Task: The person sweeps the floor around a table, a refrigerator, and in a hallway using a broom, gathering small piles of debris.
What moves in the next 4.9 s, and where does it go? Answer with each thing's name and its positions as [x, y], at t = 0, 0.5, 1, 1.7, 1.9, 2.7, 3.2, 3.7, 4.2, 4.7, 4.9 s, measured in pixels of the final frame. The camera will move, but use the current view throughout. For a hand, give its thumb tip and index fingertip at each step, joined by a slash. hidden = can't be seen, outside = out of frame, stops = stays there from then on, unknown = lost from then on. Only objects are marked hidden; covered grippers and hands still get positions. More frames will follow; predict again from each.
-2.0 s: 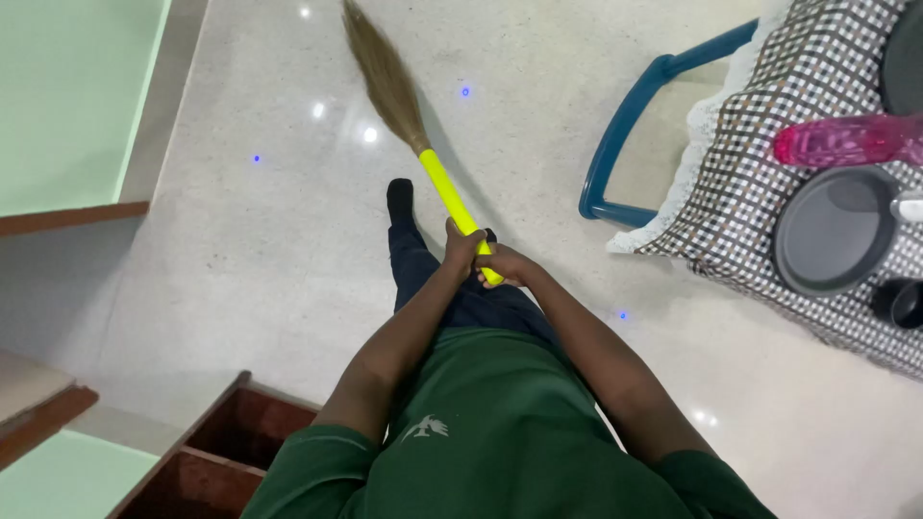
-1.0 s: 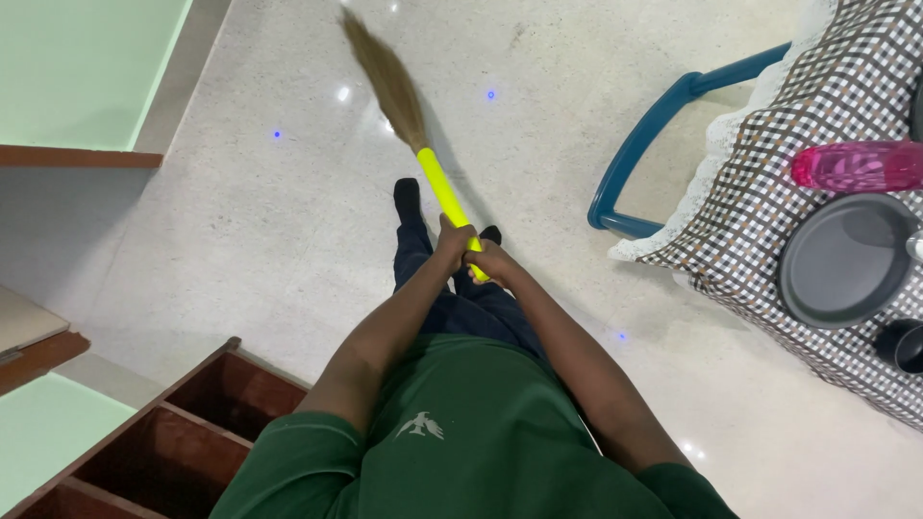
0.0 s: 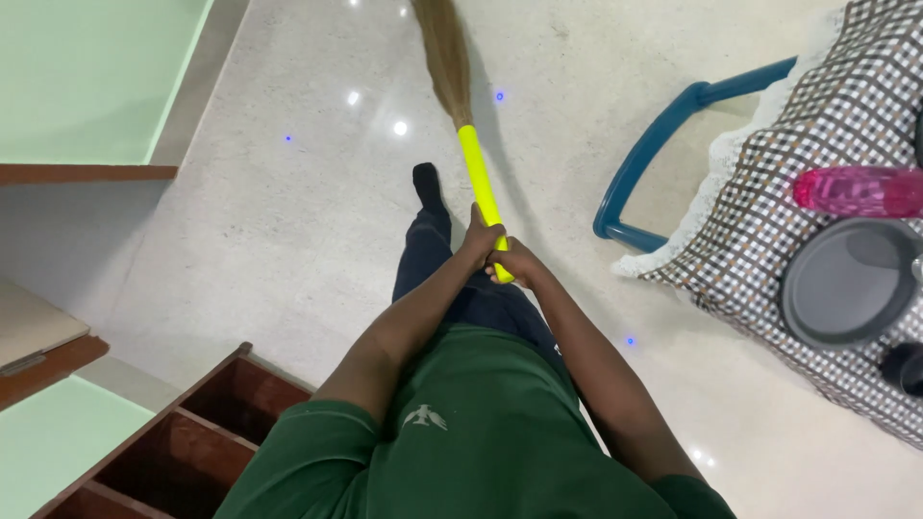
grass broom with neon yellow handle: [466, 127] [439, 89] outside outside outside outside outside outside outside outside outside
left hand: [501, 230]/[487, 206] [477, 170]/[456, 155] [416, 112]/[400, 95] [402, 69]/[386, 52] [376, 60]/[360, 55] outside outside outside outside outside outside
right hand: [486, 257]/[485, 252] [457, 187]/[454, 191] [397, 139]/[399, 141] [376, 96]/[378, 98] [360, 92]/[360, 94] outside outside outside outside outside outside

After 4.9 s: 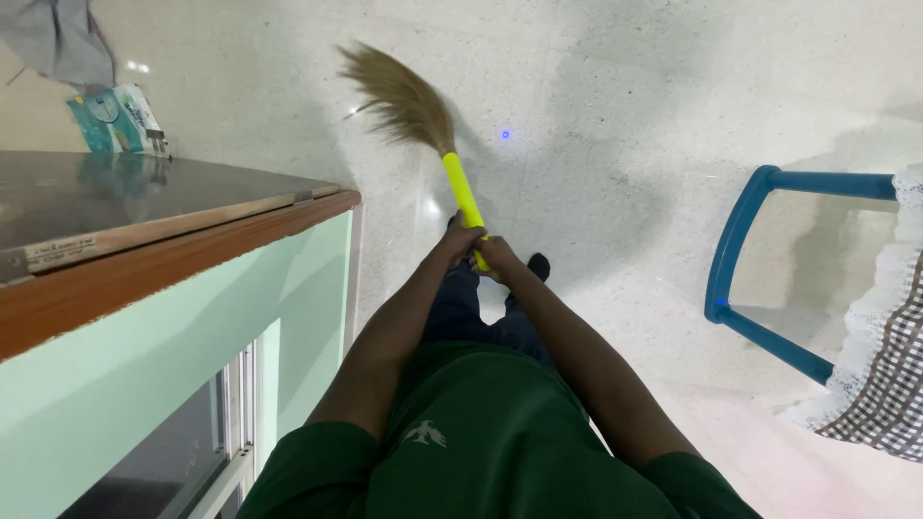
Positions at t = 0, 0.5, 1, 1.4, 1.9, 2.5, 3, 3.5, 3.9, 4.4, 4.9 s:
grass broom with neon yellow handle: [448, 154] [445, 83] [477, 48] outside outside outside outside outside outside outside outside
left hand: [485, 229]/[472, 209] [467, 205]/[445, 181] [502, 138]/[494, 125] [503, 70]/[486, 54] [548, 79]/[539, 73] outside outside outside outside outside outside
right hand: [472, 241]/[469, 249] [451, 219]/[450, 217] [486, 147]/[480, 158] [487, 81]/[482, 90] [529, 83]/[521, 95] outside outside outside outside outside outside

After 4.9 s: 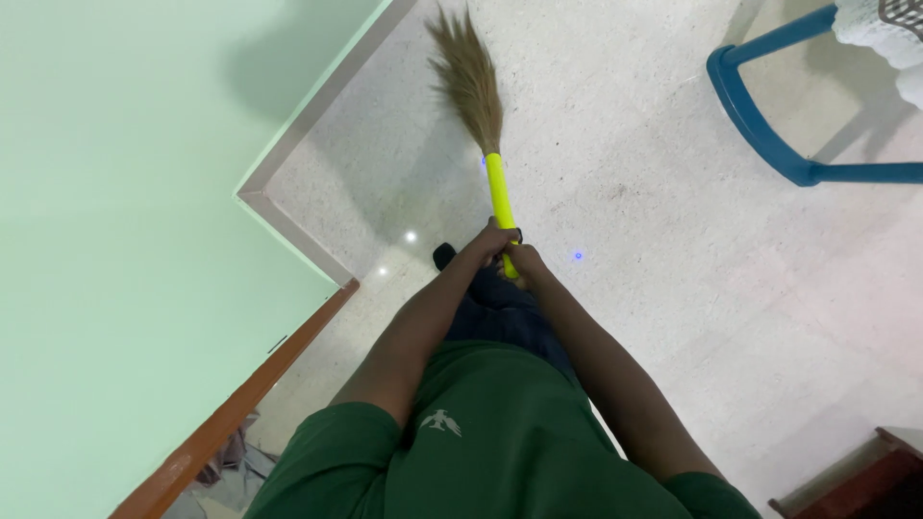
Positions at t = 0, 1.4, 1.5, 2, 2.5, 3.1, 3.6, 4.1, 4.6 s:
grass broom with neon yellow handle: [493, 154] [599, 197] [598, 171] [586, 238] [559, 171] [625, 253] [656, 217] [729, 329] [707, 244]
left hand: [518, 235]/[505, 225] [533, 240]/[537, 224] [532, 229]/[535, 206] [512, 243]/[521, 238] [498, 208]/[498, 189] [545, 261]/[556, 250] [600, 279]/[594, 261] [646, 338]/[650, 314] [642, 301]/[641, 282]
right hand: [501, 239]/[496, 251] [515, 232]/[508, 230] [516, 225]/[509, 223] [502, 226]/[493, 224] [480, 203]/[473, 202] [530, 249]/[525, 245] [569, 264]/[564, 262] [639, 324]/[632, 318] [625, 290]/[618, 288]

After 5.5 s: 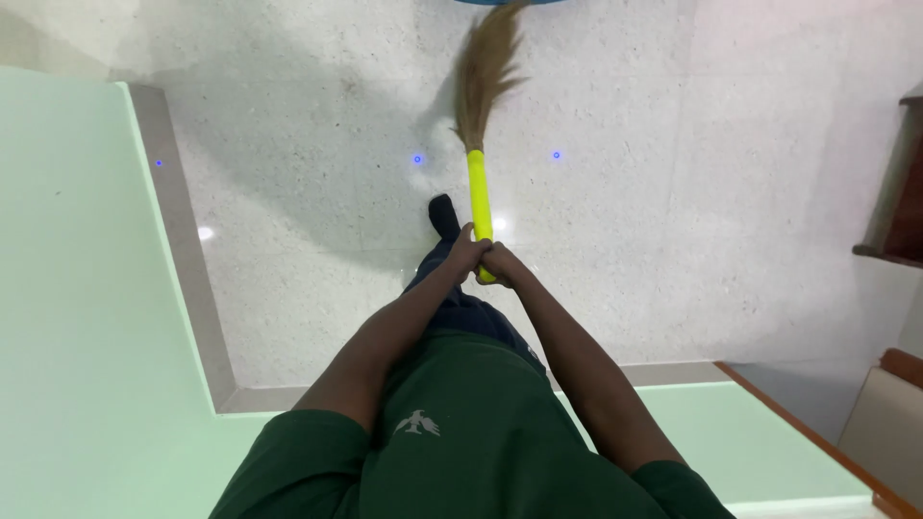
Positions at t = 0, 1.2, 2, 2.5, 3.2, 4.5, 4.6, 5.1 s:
grass broom with neon yellow handle: [476, 150] [380, 137] [411, 118] [484, 174] [405, 147] [316, 182] [305, 161] [265, 192]
left hand: [490, 241]/[474, 222] [503, 171]/[462, 179] [526, 147]/[491, 151] [567, 143]/[558, 154] [522, 129]/[488, 155] [395, 151]/[391, 162] [393, 146]/[385, 159] [361, 169]/[350, 182]
right hand: [475, 254]/[473, 257] [503, 197]/[500, 196] [529, 168]/[525, 158] [570, 168]/[579, 170] [534, 151]/[524, 142] [405, 177]/[411, 179] [398, 172]/[404, 174] [374, 189]/[376, 186]

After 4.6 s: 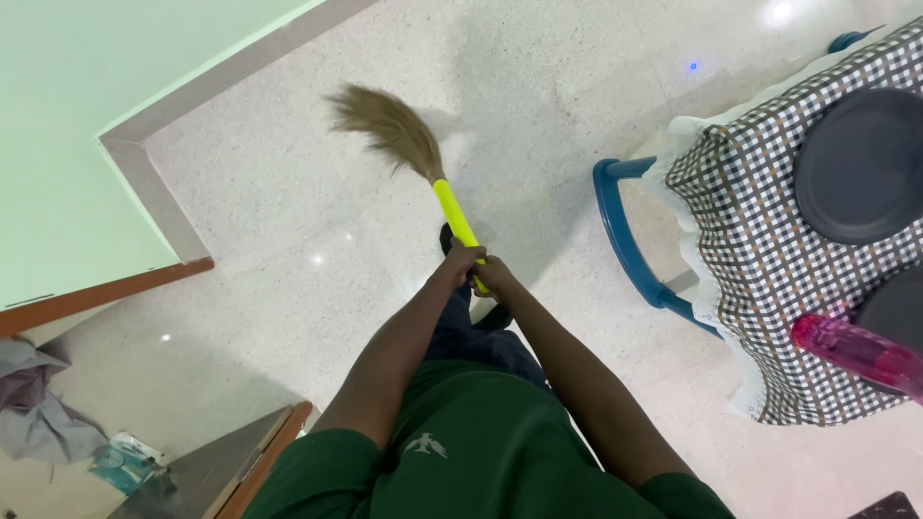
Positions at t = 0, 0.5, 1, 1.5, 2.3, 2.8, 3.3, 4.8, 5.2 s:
grass broom with neon yellow handle: [438, 180] [396, 158] [443, 114] [579, 99] [600, 61] [514, 71] [525, 7] outside outside
left hand: [487, 250]/[470, 241] [457, 235]/[439, 224] [467, 201]/[449, 182] [506, 201]/[512, 160] [549, 154]/[545, 140] [464, 97]/[465, 105] [446, 64]/[455, 56] outside [595, 27]/[596, 24]
right hand: [468, 264]/[468, 267] [446, 253]/[448, 250] [447, 212]/[445, 219] [482, 192]/[477, 189] [533, 150]/[523, 155] [449, 93]/[440, 98] [435, 66]/[426, 70] [512, 4]/[500, 12] [580, 20]/[565, 30]

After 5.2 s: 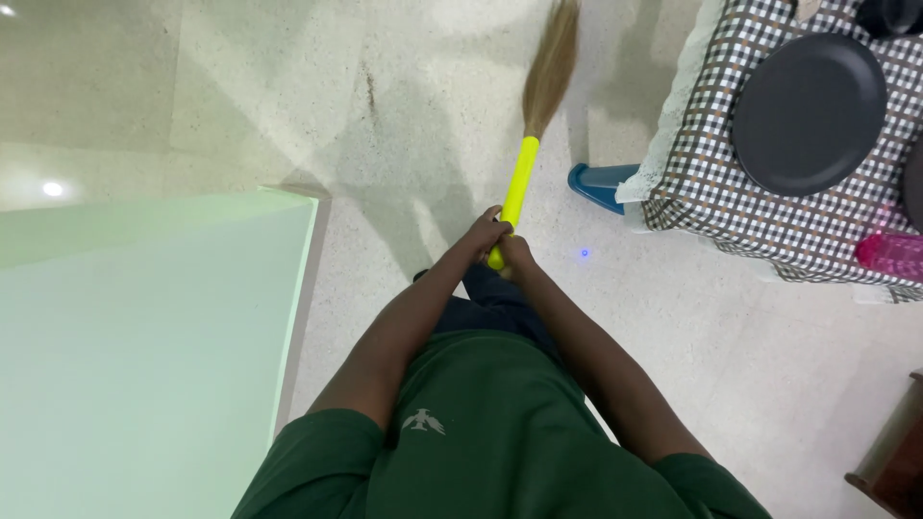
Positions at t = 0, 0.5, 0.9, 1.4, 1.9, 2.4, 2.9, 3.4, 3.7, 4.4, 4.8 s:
grass broom with neon yellow handle: [531, 137] [499, 130] [562, 66] [517, 37] outside outside outside outside outside outside outside
left hand: [510, 227]/[505, 207] [501, 204]/[495, 195] [537, 175]/[526, 155] [515, 120]/[506, 115] [558, 70]/[546, 51] [558, 21]/[553, 26] outside outside outside outside outside
right hand: [496, 229]/[490, 237] [487, 209]/[483, 217] [521, 180]/[515, 184] [499, 130]/[496, 140] [542, 74]/[534, 75] [540, 34]/[534, 43] outside outside outside outside outside

